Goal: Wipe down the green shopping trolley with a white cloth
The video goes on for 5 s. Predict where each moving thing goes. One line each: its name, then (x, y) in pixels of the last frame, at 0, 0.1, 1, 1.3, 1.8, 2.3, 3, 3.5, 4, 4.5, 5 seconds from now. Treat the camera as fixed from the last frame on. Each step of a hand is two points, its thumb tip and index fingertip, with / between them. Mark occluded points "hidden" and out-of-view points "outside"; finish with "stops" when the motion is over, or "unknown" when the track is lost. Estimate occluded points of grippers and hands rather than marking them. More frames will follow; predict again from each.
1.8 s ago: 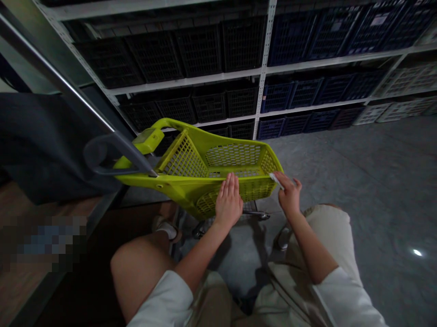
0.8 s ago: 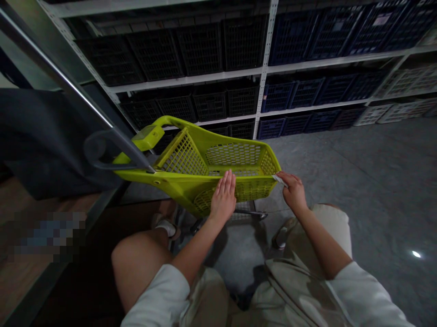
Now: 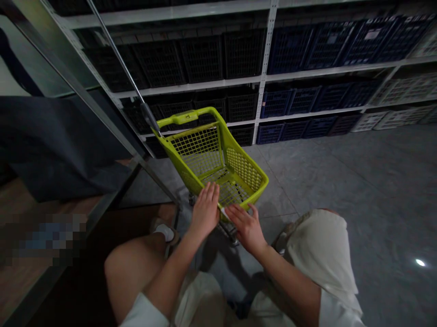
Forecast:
white cloth: (223, 211) (225, 210) (231, 199) (260, 181) (234, 198) (232, 196) (238, 192) (260, 178) (233, 193) (237, 191) (262, 176)
left hand: (213, 206)/(216, 185) (217, 217)/(221, 196) (221, 223)/(225, 197) (223, 223)/(227, 198) (222, 220)/(224, 196) stops
right hand: (241, 224)/(224, 209) (238, 223)/(221, 210) (245, 215)/(230, 198) (273, 192)/(258, 179) (245, 206)/(230, 196) (243, 208)/(231, 193) (246, 205)/(235, 189) (271, 189)/(258, 176) (247, 208)/(231, 195) (248, 207)/(236, 190) (271, 190)/(259, 176)

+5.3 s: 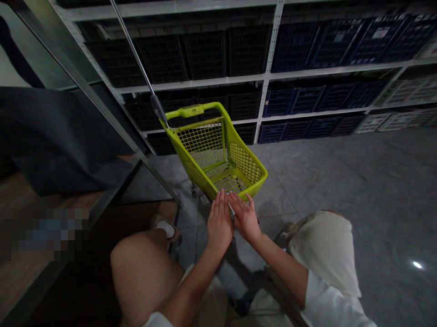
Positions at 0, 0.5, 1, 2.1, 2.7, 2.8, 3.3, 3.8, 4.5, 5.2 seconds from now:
white cloth: (229, 195) (256, 182) (263, 177) (233, 191) (250, 184) (233, 192) (261, 178) (250, 186) (254, 184) (253, 183)
right hand: (240, 212)/(226, 196) (263, 196)/(253, 180) (271, 191)/(260, 178) (245, 208)/(231, 192) (255, 197)/(246, 182) (243, 206)/(231, 191) (267, 191)/(258, 175) (263, 195)/(250, 183) (269, 194)/(252, 182) (265, 192)/(251, 181)

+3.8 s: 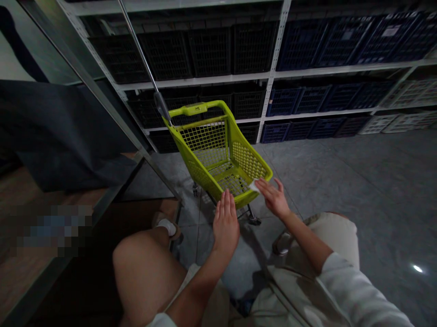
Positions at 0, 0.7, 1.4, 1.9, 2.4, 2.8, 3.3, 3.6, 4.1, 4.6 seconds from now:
white cloth: (254, 185) (259, 184) (258, 183) (235, 191) (254, 183) (258, 180) (236, 191) (267, 174) (247, 187) (235, 191)
right hand: (268, 195)/(254, 183) (274, 194)/(257, 182) (269, 192)/(256, 181) (246, 208)/(232, 194) (259, 198)/(251, 181) (270, 192)/(256, 179) (248, 207)/(234, 193) (276, 184)/(265, 173) (262, 199)/(247, 187) (247, 207)/(233, 191)

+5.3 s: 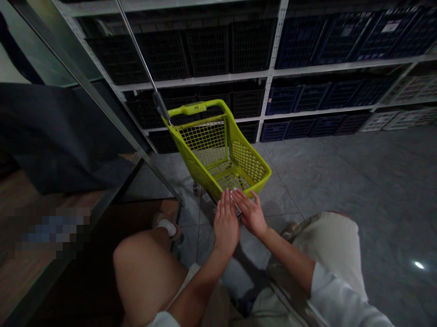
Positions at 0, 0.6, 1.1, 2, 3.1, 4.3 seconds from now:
white cloth: (234, 192) (246, 186) (266, 173) (239, 189) (265, 174) (238, 191)
right hand: (245, 208)/(232, 193) (253, 201)/(244, 183) (275, 187)/(265, 172) (250, 204)/(239, 186) (275, 185)/(263, 173) (254, 202)/(239, 190)

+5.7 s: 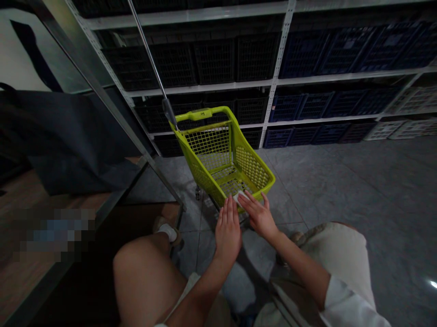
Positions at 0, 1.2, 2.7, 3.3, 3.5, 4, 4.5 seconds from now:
white cloth: (239, 196) (241, 193) (238, 196) (237, 196) (247, 195) (269, 185) (241, 211)
left hand: (232, 221)/(235, 200) (233, 221)/(234, 201) (232, 222)/(234, 201) (233, 222)/(235, 201) (233, 223)/(235, 201) (229, 220)/(232, 200) (204, 217)/(203, 195)
right hand: (253, 213)/(237, 198) (252, 209)/(240, 193) (246, 214)/(233, 199) (248, 210)/(236, 196) (262, 205)/(246, 193) (278, 191)/(266, 182) (250, 220)/(238, 204)

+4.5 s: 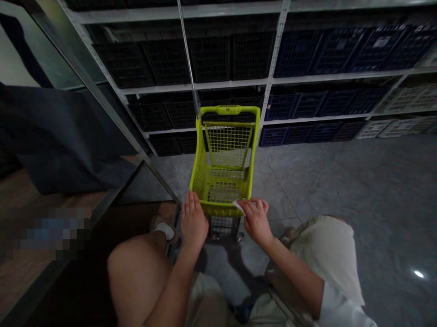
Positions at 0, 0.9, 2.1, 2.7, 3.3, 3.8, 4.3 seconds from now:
green shopping trolley: (224, 168) (241, 168) (250, 167) (251, 167) stops
white cloth: (238, 206) (228, 199) (232, 200) (233, 199) (236, 201) (237, 200) (242, 196)
left hand: (201, 213)/(200, 192) (223, 231)/(222, 207) (231, 228)/(230, 205) (234, 228)/(232, 206) (235, 227)/(234, 205) stops
right hand: (247, 215)/(234, 199) (241, 215)/(227, 200) (246, 215)/(231, 202) (246, 213)/(230, 202) (254, 212)/(235, 202) (253, 214)/(236, 200) (259, 210)/(243, 195)

